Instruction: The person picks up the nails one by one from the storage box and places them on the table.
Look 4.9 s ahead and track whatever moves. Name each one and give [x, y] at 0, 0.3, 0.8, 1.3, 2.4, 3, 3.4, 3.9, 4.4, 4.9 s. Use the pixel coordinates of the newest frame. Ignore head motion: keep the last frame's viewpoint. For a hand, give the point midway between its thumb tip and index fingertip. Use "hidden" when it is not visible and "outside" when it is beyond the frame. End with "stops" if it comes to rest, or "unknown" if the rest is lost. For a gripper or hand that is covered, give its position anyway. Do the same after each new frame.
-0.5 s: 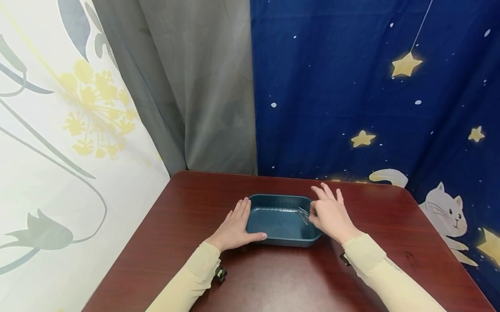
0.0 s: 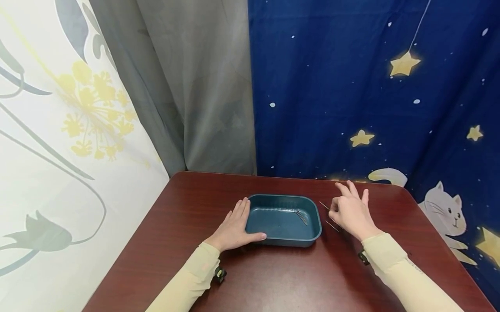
thin silver nail: [325, 206] [335, 207] [342, 215] [341, 218] [347, 225] stops
right hand: [330, 215] [340, 216] [345, 222] [345, 225] [305, 210] stops

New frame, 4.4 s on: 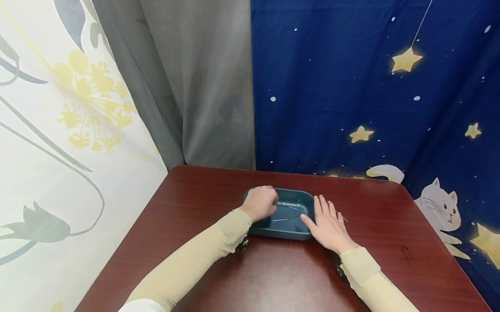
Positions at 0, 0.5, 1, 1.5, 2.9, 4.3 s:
thin silver nail: hidden [259, 193] [229, 193] [212, 205] hidden [211, 206]
left hand: [269, 208] [246, 196] [216, 196] [200, 207] [223, 192] [279, 217]

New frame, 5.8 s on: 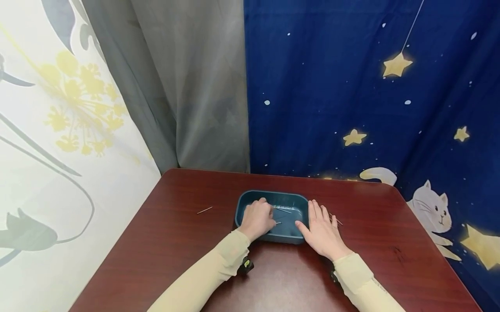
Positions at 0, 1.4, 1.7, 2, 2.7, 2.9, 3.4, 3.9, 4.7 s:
thin silver nail: [277, 224] [244, 209] [224, 209] [212, 211] [205, 215] stops
left hand: [267, 223] [229, 216] [212, 217] [199, 218] [191, 221] [191, 220] [192, 219] [199, 214] [258, 211]

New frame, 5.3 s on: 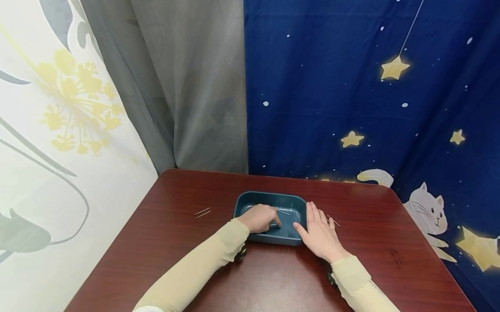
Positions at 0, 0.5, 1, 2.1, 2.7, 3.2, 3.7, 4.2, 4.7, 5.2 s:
thin silver nail: [273, 224] [272, 224] [272, 224] hidden [265, 215] [248, 209] [224, 209] [211, 212] [208, 215] [208, 215]
left hand: [271, 224] [269, 222] [265, 222] [261, 215] [257, 214] [239, 212] [215, 211] [202, 215] [200, 218] [200, 218]

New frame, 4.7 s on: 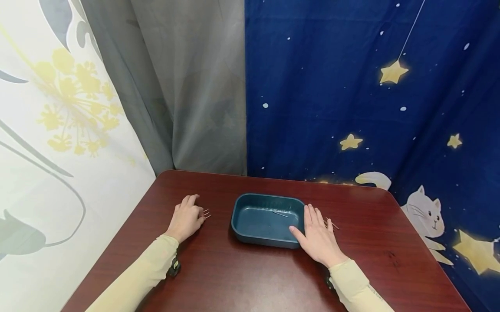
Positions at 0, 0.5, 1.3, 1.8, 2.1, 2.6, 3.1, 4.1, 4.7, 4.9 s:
left hand: [198, 219] [198, 220] [212, 209] [256, 205] [268, 211] [272, 214] [271, 214] [271, 223] [267, 224] [267, 224]

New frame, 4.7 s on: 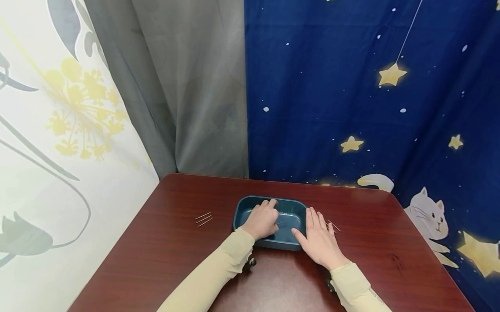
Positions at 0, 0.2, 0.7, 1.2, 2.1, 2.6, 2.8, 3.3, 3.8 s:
thin silver nail: [282, 222] [282, 221] [280, 221] [261, 216] [225, 216] [212, 224] stops
left hand: [269, 226] [268, 226] [266, 226] [247, 222] [210, 226] [197, 232] stops

